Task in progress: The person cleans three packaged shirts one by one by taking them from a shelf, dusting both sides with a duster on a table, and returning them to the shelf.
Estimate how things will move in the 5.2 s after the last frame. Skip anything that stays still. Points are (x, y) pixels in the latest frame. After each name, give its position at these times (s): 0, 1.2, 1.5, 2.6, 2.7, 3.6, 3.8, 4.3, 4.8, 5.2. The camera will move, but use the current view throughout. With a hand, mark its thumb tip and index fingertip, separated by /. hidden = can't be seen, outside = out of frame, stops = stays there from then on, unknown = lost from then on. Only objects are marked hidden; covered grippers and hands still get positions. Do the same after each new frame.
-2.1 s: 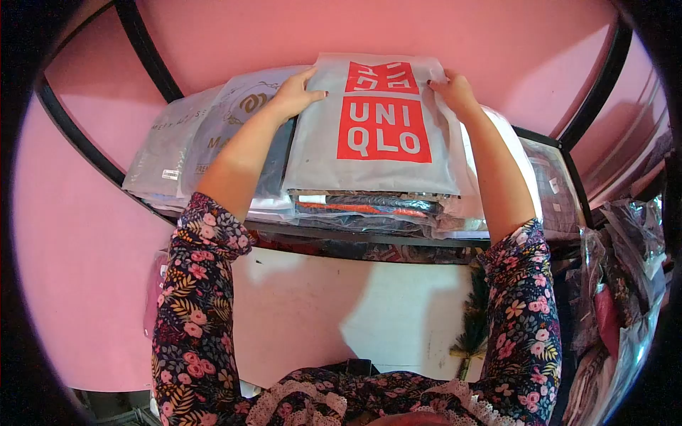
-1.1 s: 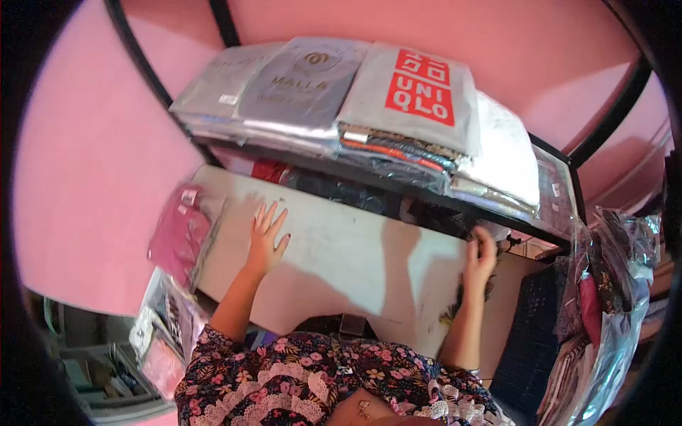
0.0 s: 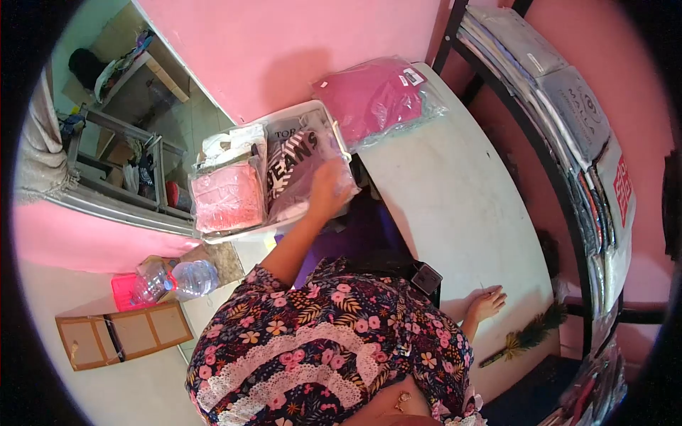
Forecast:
bagged maroon striped JEANS shirt: (300, 170) (289, 144) (350, 125) (459, 208) (466, 220) (480, 233) stops
green and yellow feather duster: (530, 334) (530, 334) (530, 334) (508, 250) (505, 230) (498, 242) (487, 235) (460, 208) (457, 208) (485, 213)
left hand: (350, 185)/(342, 162) (282, 118)/(285, 114) (374, 99)/(376, 92) (449, 228)/(467, 204) (456, 209)/(467, 193) (425, 188)/(428, 185) (406, 172)/(408, 160) (394, 144)/(398, 131) (409, 214)/(427, 194) (417, 214)/(437, 197)
right hand: (490, 293)/(501, 287) (480, 292)/(493, 287) (484, 305)/(498, 300) (466, 313)/(481, 308) (469, 302)/(484, 295) (462, 291)/(476, 286) (459, 290)/(474, 283) (447, 276)/(455, 267) (460, 274)/(468, 269) (472, 276)/(481, 272)

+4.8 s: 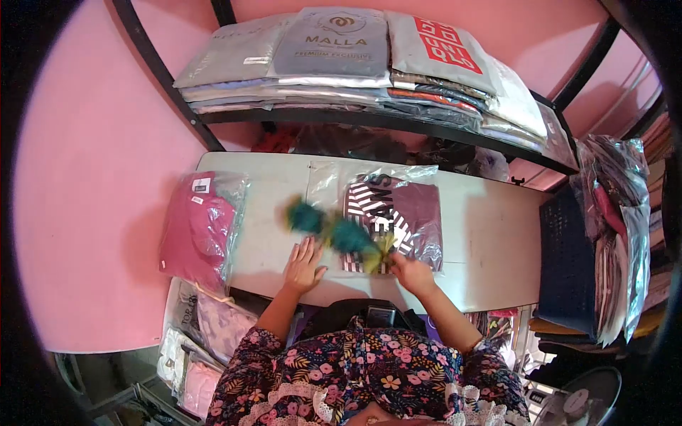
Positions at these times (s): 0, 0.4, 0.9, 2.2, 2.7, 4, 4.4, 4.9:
green and yellow feather duster: (343, 234) (369, 210) (421, 201) (371, 188) (374, 188) (448, 187) (426, 211) (394, 227)
right hand: (393, 268)/(396, 259) (406, 257)/(409, 248) (434, 253)/(442, 248) (404, 255)/(407, 244) (414, 254)/(416, 244) (455, 259)/(462, 252) (441, 276)/(447, 270) (417, 288)/(422, 277)

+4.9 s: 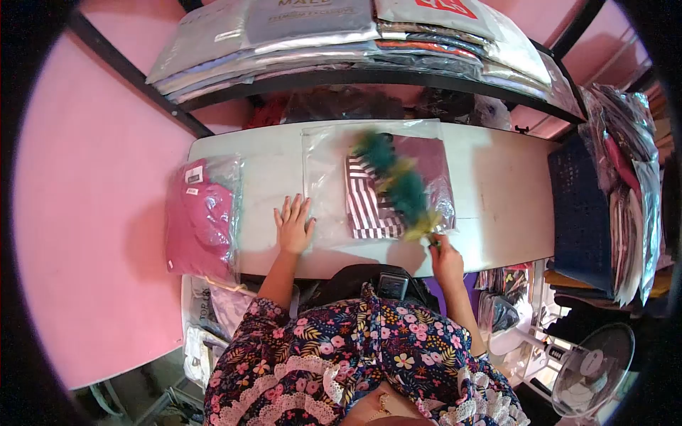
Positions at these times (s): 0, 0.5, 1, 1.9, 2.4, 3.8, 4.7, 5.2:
green and yellow feather duster: (400, 186) (376, 176) (386, 189) (432, 203) (419, 197) (341, 183) (382, 175) (436, 190)
left hand: (312, 220)/(306, 199) (288, 208)/(275, 189) (331, 215)/(320, 191) (320, 224)/(319, 204) stops
right hand: (430, 248)/(435, 236) (407, 240)/(411, 224) (412, 253)/(417, 241) (444, 270)/(449, 261) (438, 266)/(444, 255) (390, 229)/(390, 214) (423, 234)/(427, 222) (450, 259)/(455, 249)

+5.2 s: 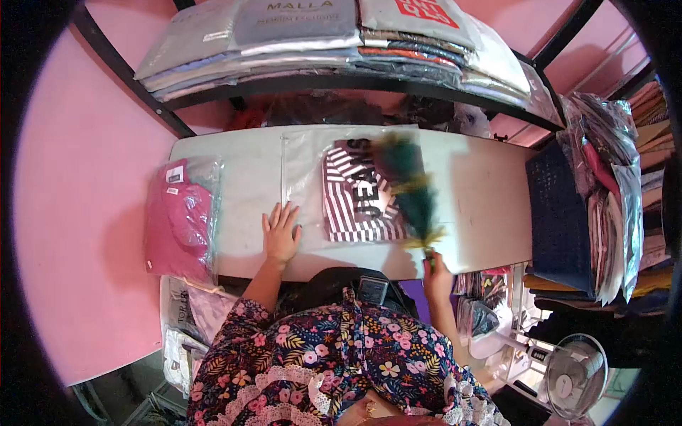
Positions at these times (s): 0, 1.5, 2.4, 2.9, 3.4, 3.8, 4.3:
green and yellow feather duster: (412, 195) (375, 182) (388, 171) (333, 179) (389, 173) (435, 198) (389, 183)
left hand: (298, 228)/(296, 208) (284, 226)/(279, 207) (301, 235)/(296, 214) stops
right hand: (427, 262)/(432, 252) (398, 247)/(404, 235) (408, 233)/(415, 224) (377, 222)/(381, 210) (412, 236)/(417, 226) (439, 259)/(447, 251) (415, 245)/(420, 235)

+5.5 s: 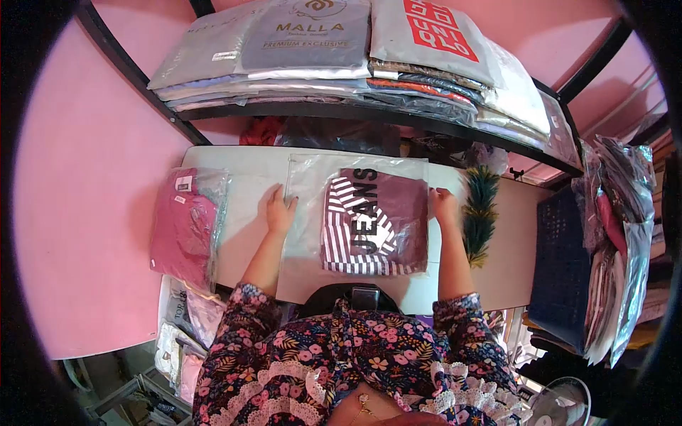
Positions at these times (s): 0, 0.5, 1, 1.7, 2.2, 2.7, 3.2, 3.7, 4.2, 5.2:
bagged maroon striped JEANS shirt: (368, 222) (369, 207) (388, 219) (383, 224) stops
green and yellow feather duster: (480, 218) (480, 218) (480, 218) (478, 217) (361, 219) (324, 238) (330, 256) (393, 174) (422, 204) (362, 271)
left hand: (294, 198)/(283, 186) (292, 180)/(293, 177) (291, 242)/(298, 243) (296, 259)/(300, 242) (298, 259)/(299, 241) (293, 262)/(287, 240) (299, 268)/(295, 245) (303, 267)/(305, 248) (302, 268)/(305, 249) (296, 267)/(302, 251)
right hand: (431, 190)/(437, 188) (433, 184)/(436, 184) (461, 262)/(462, 251) (462, 271)/(466, 265) (385, 285)/(389, 271) (367, 294)/(366, 280) (382, 313)/(381, 300) (404, 272)/(412, 260) (426, 265)/(433, 253) (418, 310)/(416, 298)

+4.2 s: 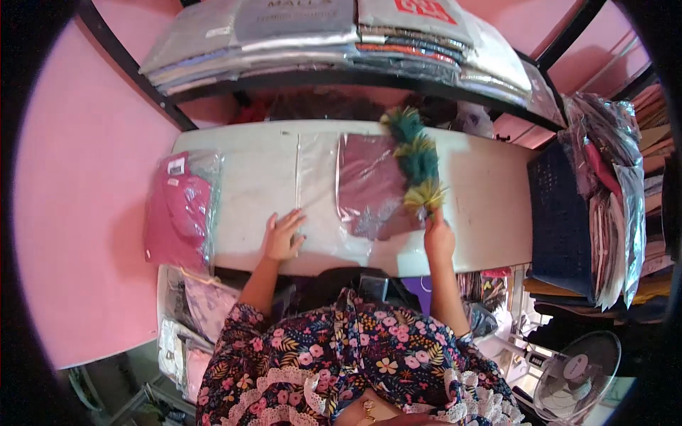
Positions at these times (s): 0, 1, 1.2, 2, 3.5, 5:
green and yellow feather duster: (417, 162) (364, 233) (407, 216) (405, 199) (349, 194) (367, 170)
right hand: (429, 221)/(434, 208) (426, 269)/(422, 257) (456, 265)/(455, 254) (447, 259)/(446, 246) (409, 230)/(405, 217) (416, 217)/(412, 204)

